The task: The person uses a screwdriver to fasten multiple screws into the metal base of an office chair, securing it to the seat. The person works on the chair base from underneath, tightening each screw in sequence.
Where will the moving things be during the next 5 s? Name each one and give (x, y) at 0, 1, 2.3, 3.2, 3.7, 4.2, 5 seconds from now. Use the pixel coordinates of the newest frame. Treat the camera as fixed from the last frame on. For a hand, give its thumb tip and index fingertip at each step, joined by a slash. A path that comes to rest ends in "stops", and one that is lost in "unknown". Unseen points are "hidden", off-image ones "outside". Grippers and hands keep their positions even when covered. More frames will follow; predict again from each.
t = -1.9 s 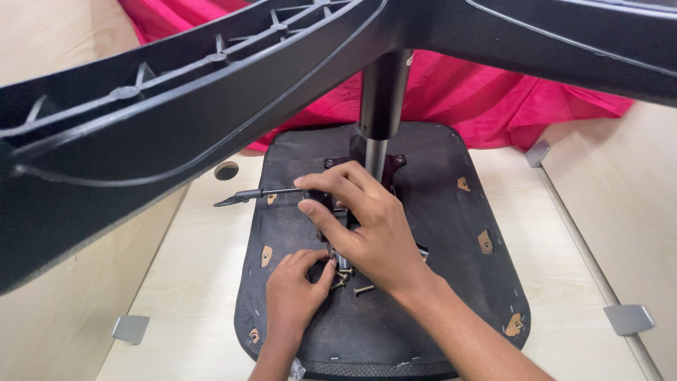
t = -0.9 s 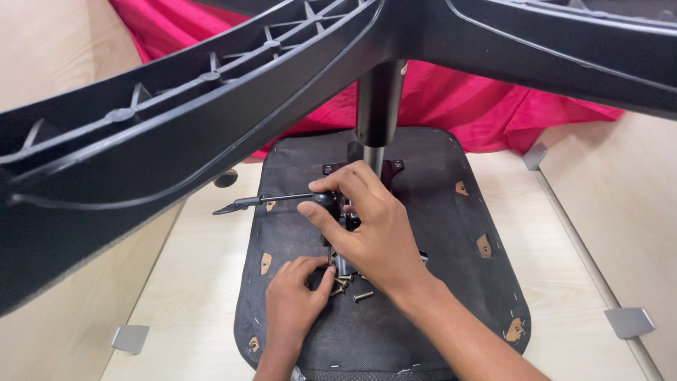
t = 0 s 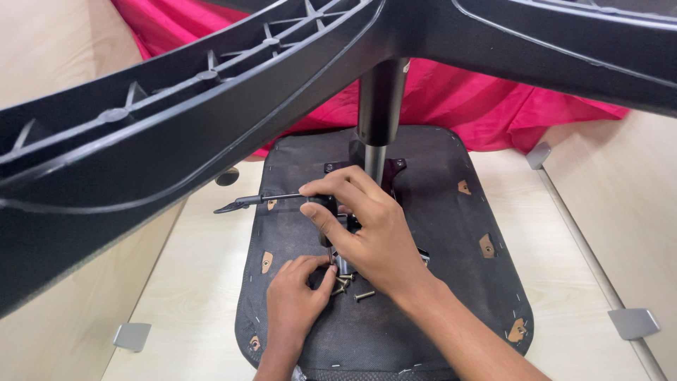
left hand: (332, 269)/(328, 261) (333, 270)/(328, 261) (332, 271)/(327, 262) (333, 269)/(329, 260) (338, 271)/(323, 268) (338, 268)/(326, 264) (322, 277)/(304, 245)
right hand: (306, 211)/(306, 190) (315, 208)/(302, 186) (305, 211)/(293, 193) (317, 211)/(304, 192) (299, 217)/(291, 198) (305, 211)/(298, 190) (318, 201)/(312, 180)

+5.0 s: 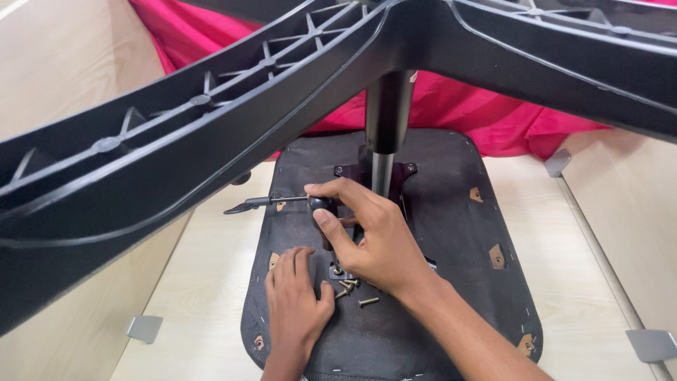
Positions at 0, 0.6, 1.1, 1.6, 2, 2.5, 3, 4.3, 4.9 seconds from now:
left hand: (324, 283)/(307, 249) (323, 275)/(317, 245) (324, 277)/(320, 244) (335, 276)/(326, 253) (334, 276)/(327, 265) stops
right hand: (316, 212)/(311, 190) (317, 218)/(309, 191) (317, 218)/(308, 190) (337, 215)/(323, 182) (319, 227)/(325, 190) (330, 215)/(323, 194) (325, 209)/(311, 195) (320, 217)/(307, 199) (299, 229)/(297, 209)

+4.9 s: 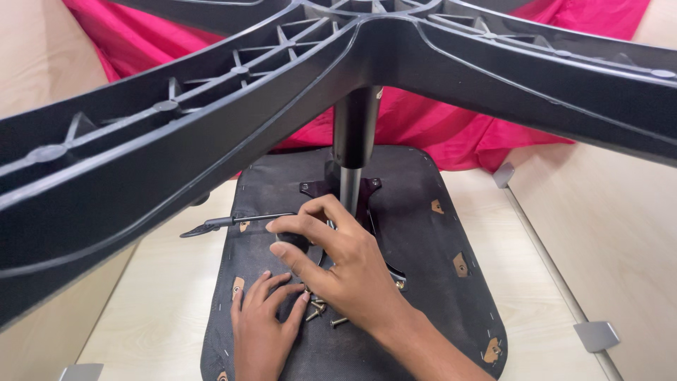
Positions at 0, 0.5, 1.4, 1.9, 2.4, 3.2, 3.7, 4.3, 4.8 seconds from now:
right hand: (277, 252)/(275, 231) (277, 248)/(270, 231) (281, 244)/(275, 223) (291, 237)/(277, 218) (297, 230)/(281, 210) (296, 237)/(282, 219) (297, 240)/(289, 219) (289, 258)/(283, 235) (285, 266)/(284, 239)

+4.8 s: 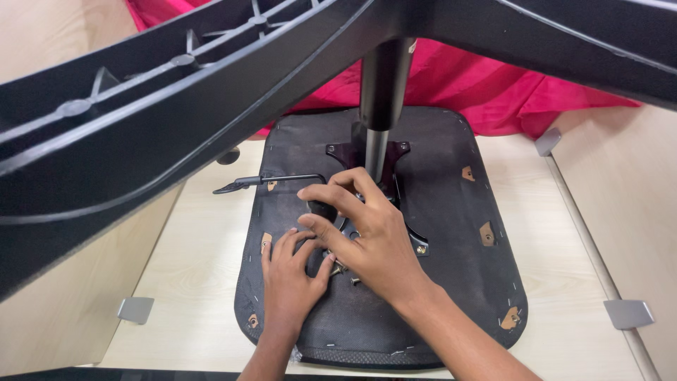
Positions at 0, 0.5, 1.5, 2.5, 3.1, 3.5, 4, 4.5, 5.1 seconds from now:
left hand: (331, 258)/(321, 246) (328, 255)/(323, 246) (329, 254)/(324, 246) (330, 256)/(318, 240) (334, 256)/(312, 219) stops
right hand: (306, 223)/(305, 198) (307, 215)/(309, 190) (316, 203)/(312, 181) (307, 206)/(304, 181) (326, 204)/(316, 177) (328, 197)/(318, 177) (328, 197)/(320, 176) (323, 202)/(320, 171) (320, 200)/(317, 176)

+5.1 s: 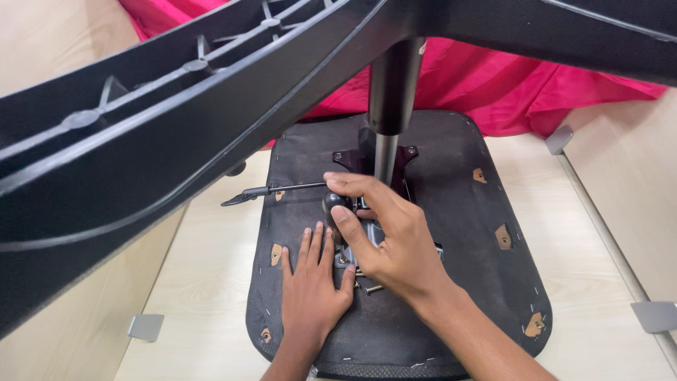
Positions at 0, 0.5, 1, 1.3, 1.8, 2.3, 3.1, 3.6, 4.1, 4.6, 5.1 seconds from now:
black-handled screwdriver: (338, 225) (346, 223) (342, 219) (341, 219) (341, 214) (341, 215) (340, 215) (338, 218) (344, 215) (330, 218) (322, 235)
left hand: (351, 267)/(327, 225) (352, 267)/(331, 225) (353, 267)/(332, 226) (352, 267)/(332, 227) (351, 266)/(332, 227) (351, 267)/(331, 231) (350, 267)/(332, 233) (351, 267)/(330, 236) (353, 266)/(329, 227) (343, 258)/(307, 223) (320, 251)/(308, 235)
right hand: (337, 210)/(333, 185) (338, 209)/(342, 184) (334, 202)/(333, 176) (332, 209)/(323, 178) (326, 208)/(330, 175) (318, 208)/(330, 181) (332, 207)/(325, 171) (323, 213)/(318, 179) (325, 208)/(328, 173) (336, 237)/(360, 217) (332, 260)/(354, 243)

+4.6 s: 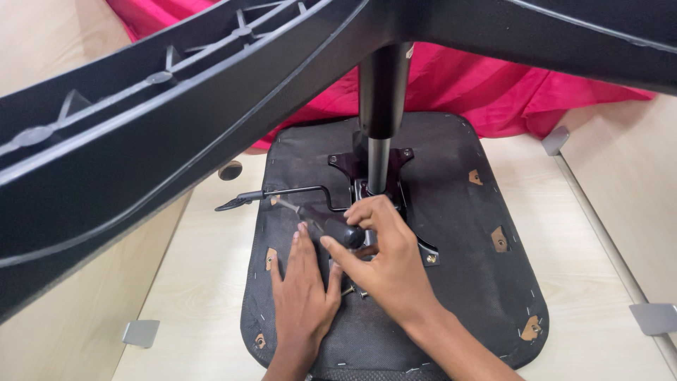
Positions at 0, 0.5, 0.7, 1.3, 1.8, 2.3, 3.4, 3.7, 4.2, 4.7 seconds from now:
black-handled screwdriver: (319, 222) (314, 238) (307, 241) (291, 233) (299, 231) (299, 232) (305, 228) stops
brass screw: (370, 291) (370, 291) (370, 291) (370, 291) (370, 291) (370, 293) (420, 149) (415, 143) stops
left hand: (337, 262)/(301, 226) (313, 255)/(301, 238) (307, 257)/(306, 233) (306, 264)/(302, 237) (309, 264)/(307, 238) (309, 263)/(307, 238) (313, 263)/(312, 237) stops
right hand: (326, 241)/(350, 221) (324, 264)/(346, 247) (326, 284)/(333, 262) (358, 259)/(356, 251) (401, 293)/(397, 272) (372, 307)/(372, 284) (422, 150)/(424, 144) (418, 141)/(419, 136) (415, 144)/(419, 145) (415, 143)/(415, 137)

